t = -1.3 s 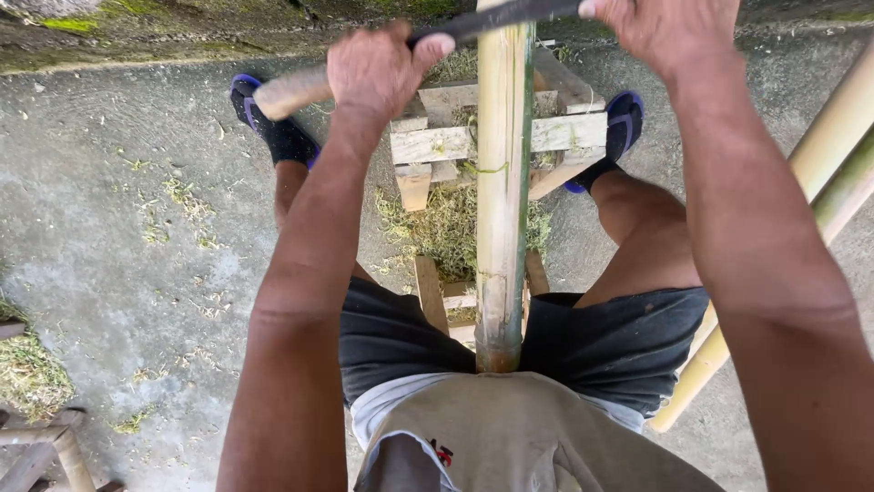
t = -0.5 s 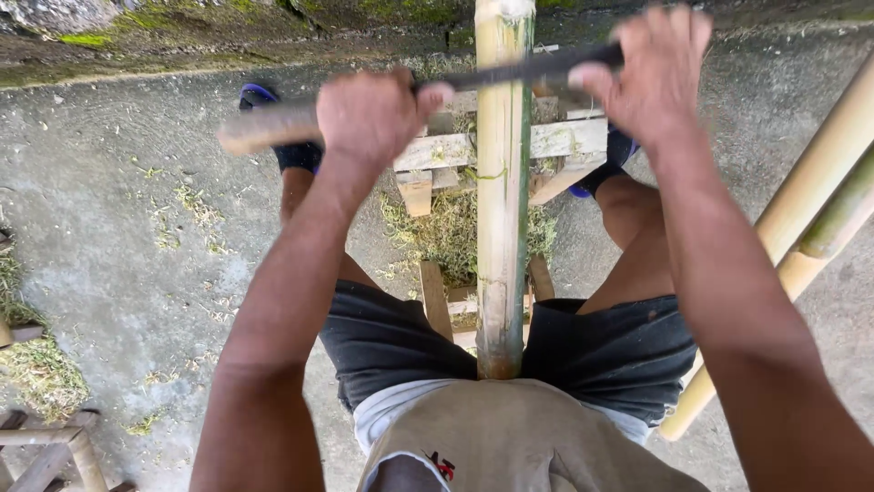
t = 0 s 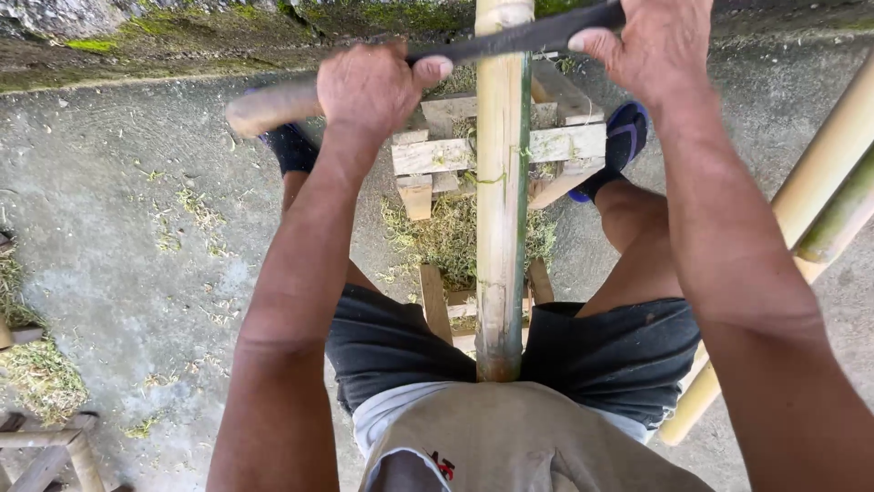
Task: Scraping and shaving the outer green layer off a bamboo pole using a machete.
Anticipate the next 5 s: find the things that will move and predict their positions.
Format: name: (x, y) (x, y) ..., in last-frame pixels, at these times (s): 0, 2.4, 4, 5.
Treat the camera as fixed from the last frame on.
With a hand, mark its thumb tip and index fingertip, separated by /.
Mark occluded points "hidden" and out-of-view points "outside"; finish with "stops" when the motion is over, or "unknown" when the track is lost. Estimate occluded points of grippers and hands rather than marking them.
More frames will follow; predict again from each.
machete with wooden handle: (471, 49) (475, 84) (480, 51) (491, 200)
shaved bamboo pole: (503, 189) (503, 189) (503, 189) (501, 207)
left hand: (448, 64)/(396, 78) (448, 103)/(404, 116) (450, 70)/(405, 66) (455, 231)/(425, 233)
right hand: (574, 53)/outside (584, 100)/(619, 52) (567, 53)/(609, 25) (481, 306)/(515, 241)

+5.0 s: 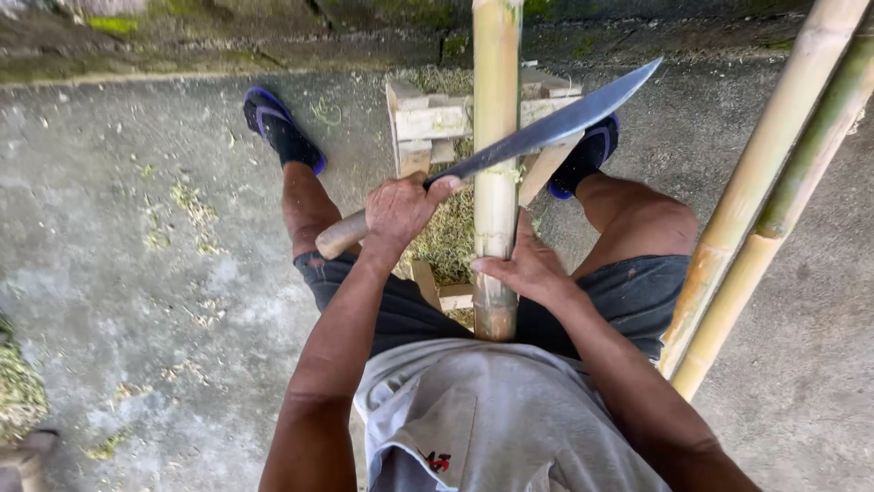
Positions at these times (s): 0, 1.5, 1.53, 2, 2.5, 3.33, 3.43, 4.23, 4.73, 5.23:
machete with wooden handle: (489, 156) (478, 11) (478, 12) (480, 156) (472, 43) (474, 46) (470, 79) (474, 95) (475, 120) (473, 194)
shaved bamboo pole: (496, 171) (488, 196) stops
left hand: (457, 181)/(426, 193) (449, 30)/(408, 42) (449, 35)/(407, 50) (448, 168)/(408, 185) (437, 62)/(403, 82) (442, 60)/(402, 77) (446, 89)/(408, 107) (470, 100)/(424, 115) (470, 136)/(415, 150) (474, 204)/(427, 224)

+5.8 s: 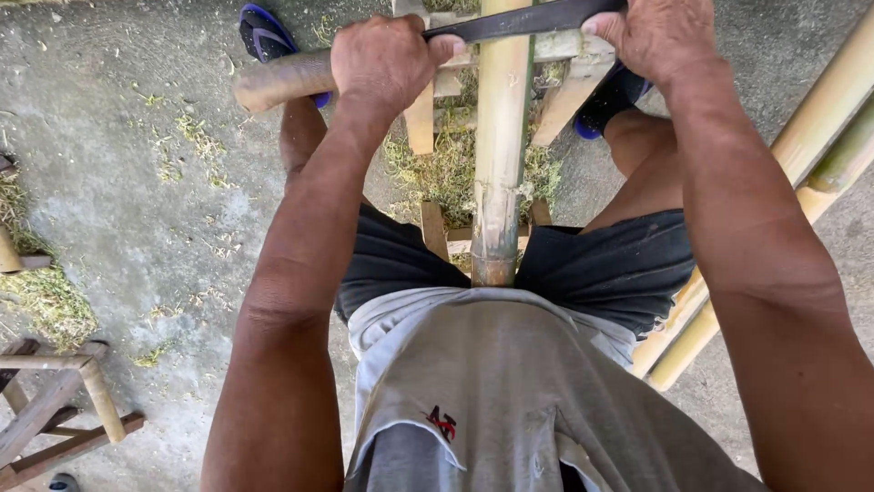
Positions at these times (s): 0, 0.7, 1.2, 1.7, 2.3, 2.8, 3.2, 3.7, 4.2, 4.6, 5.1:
machete with wooden handle: (478, 29) (484, 85) (474, 197) (472, 46) (473, 136) (465, 164) (474, 108) (464, 187) (477, 77) (471, 194) (478, 130)
left hand: (462, 48)/(410, 64) (453, 108)/(407, 127) (446, 208)/(408, 207) (461, 57)/(404, 68) (467, 149)/(415, 158) (464, 179)/(414, 198) (465, 126)/(411, 146) (462, 194)/(415, 210) (456, 96)/(414, 98) (451, 206)/(407, 219) (455, 153)/(409, 165)

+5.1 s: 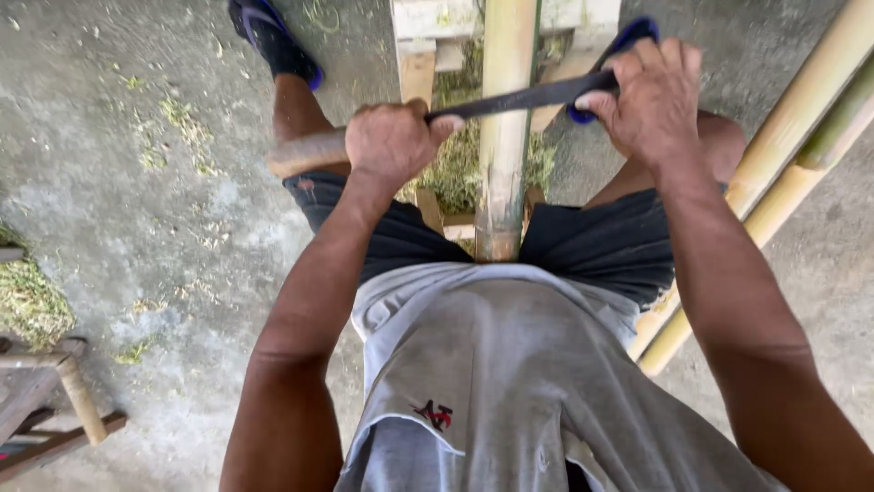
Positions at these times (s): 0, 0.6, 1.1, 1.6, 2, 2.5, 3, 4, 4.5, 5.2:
machete with wooden handle: (483, 107) (464, 141) (478, 90) (466, 197) (475, 99) outside outside outside outside outside
left hand: (462, 127)/(414, 142) (458, 146)/(408, 168) (454, 115)/(411, 126) (405, 244)/(387, 206) (383, 105)/(367, 115) outside outside outside outside outside
right hand: (576, 111)/(610, 90) (562, 136)/(593, 125) (570, 98)/(591, 83) (564, 180)/(585, 161) (575, 95)/(606, 45) outside outside outside outside outside

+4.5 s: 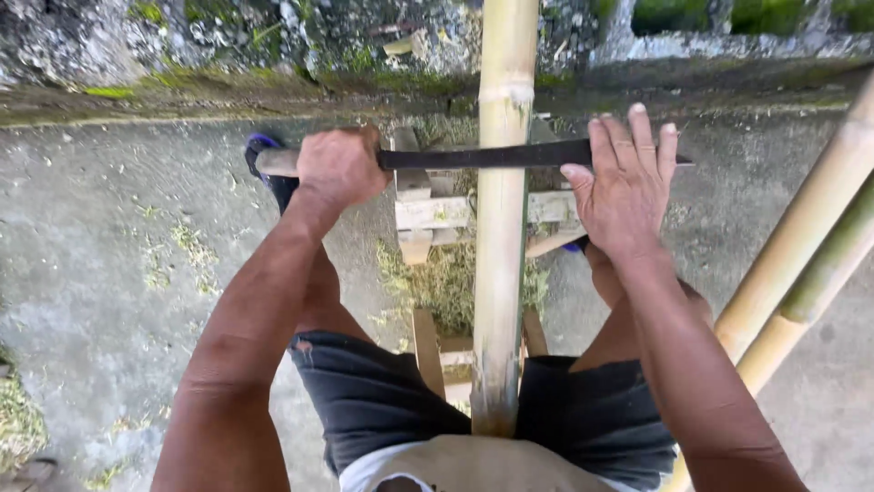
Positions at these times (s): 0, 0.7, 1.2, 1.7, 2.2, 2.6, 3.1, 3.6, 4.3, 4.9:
machete with wooden handle: (475, 159) (475, 163) (481, 115) (472, 157) (473, 119) (457, 186) (464, 121) (469, 124) (461, 157) (469, 116)
left hand: (394, 152)/(367, 144) (388, 171)/(373, 154) (393, 152)/(372, 134) (393, 164)/(367, 158) (391, 159)/(372, 141) (376, 183)/(371, 168) (389, 160)/(375, 144) (381, 149)/(365, 139) (378, 173)/(366, 152) (401, 159)/(380, 143)
right hand: (564, 147)/(599, 104) (555, 155)/(584, 126) (563, 128)/(587, 92) (560, 156)/(582, 123) (560, 128)/(583, 97) (533, 202)/(563, 172) (536, 131)/(563, 99) (552, 118)/(573, 81) (539, 156)/(563, 123) (586, 98)/(577, 76)

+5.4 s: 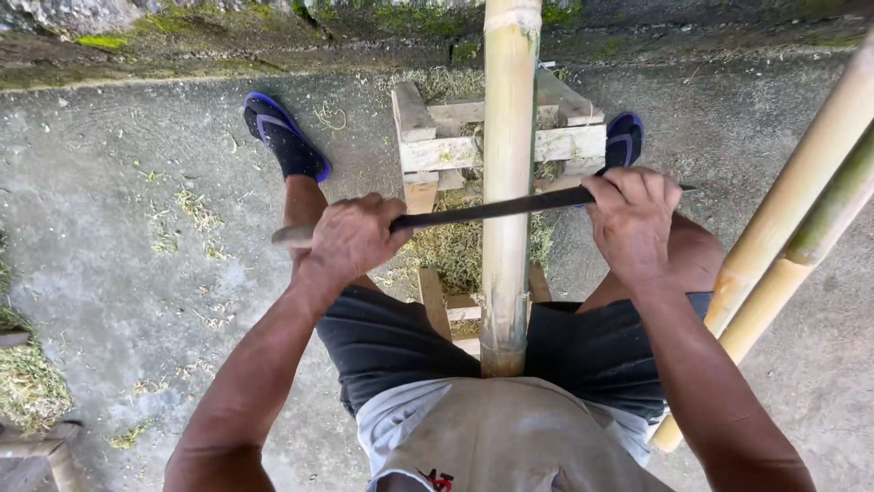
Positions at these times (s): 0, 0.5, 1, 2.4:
machete with wooden handle: (482, 210) (465, 41) (487, 205) (470, 82)
left hand: (408, 223)/(394, 216) (410, 79)/(387, 77) (421, 221)/(400, 212) (396, 98)/(392, 89)
right hand: (588, 200)/(585, 176) (592, 34)/(601, 32) (583, 208)/(596, 187) (562, 62)/(564, 57)

